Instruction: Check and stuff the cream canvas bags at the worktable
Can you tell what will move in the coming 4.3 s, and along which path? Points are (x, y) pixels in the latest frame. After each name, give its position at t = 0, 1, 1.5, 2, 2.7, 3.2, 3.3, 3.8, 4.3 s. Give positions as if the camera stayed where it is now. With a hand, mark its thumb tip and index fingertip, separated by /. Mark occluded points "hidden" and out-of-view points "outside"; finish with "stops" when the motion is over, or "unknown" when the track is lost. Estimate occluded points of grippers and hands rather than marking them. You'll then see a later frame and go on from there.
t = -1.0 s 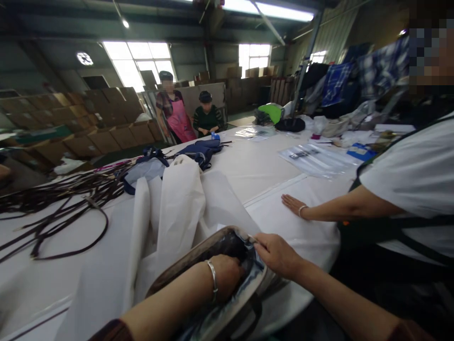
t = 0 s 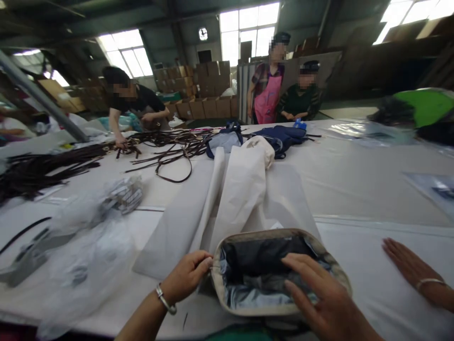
cream canvas bag: (277, 275) (264, 269) (260, 265) (258, 262) (251, 281) (245, 273) (240, 271) (241, 268) (227, 279)
left hand: (213, 258)/(215, 265) (189, 283)/(185, 285) unknown
right hand: (290, 283)/(282, 261) (208, 282)/(197, 268) unknown

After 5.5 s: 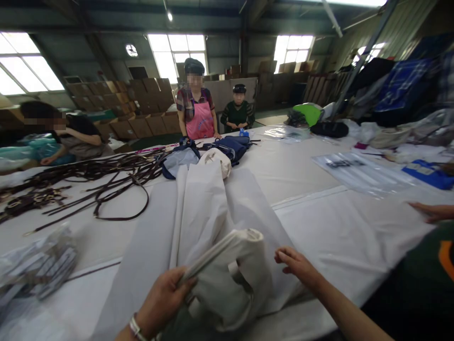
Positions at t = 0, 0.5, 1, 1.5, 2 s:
cream canvas bag: (226, 284) (242, 247) (249, 248) (247, 240) (244, 256)
left hand: (198, 277)/(194, 291) (216, 233)/(218, 238) (228, 218)/(226, 227) (241, 256)/(239, 240) (230, 253)/(226, 257)
right hand: (278, 252)/(276, 256) (274, 245)/(255, 247) (286, 254)/(272, 255) (288, 257)/(286, 245) (265, 246)/(266, 248)

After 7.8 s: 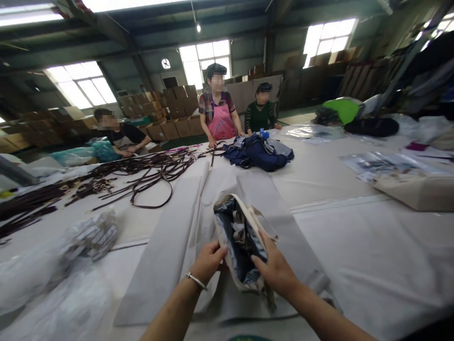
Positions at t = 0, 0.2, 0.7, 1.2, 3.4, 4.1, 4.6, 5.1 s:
cream canvas bag: (243, 244) (257, 238) (270, 246) (269, 259) (258, 273) (268, 250) (274, 237) (277, 237)
large gray-white wrapping sheet: (209, 237) (209, 237) (209, 237) (209, 237) (209, 237) (192, 239) (185, 240) (186, 251)
right hand: (254, 260)/(258, 232) (277, 239)/(271, 227) (297, 233)/(290, 223) (293, 238)/(284, 229) (250, 288)/(235, 277) unknown

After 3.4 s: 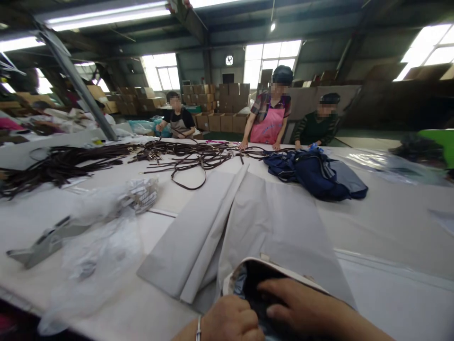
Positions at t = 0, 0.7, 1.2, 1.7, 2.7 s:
cream canvas bag: (273, 301) (290, 282) (300, 271) (305, 273) (305, 273)
large gray-white wrapping sheet: (245, 237) (236, 237) (229, 238) (224, 246) (222, 230)

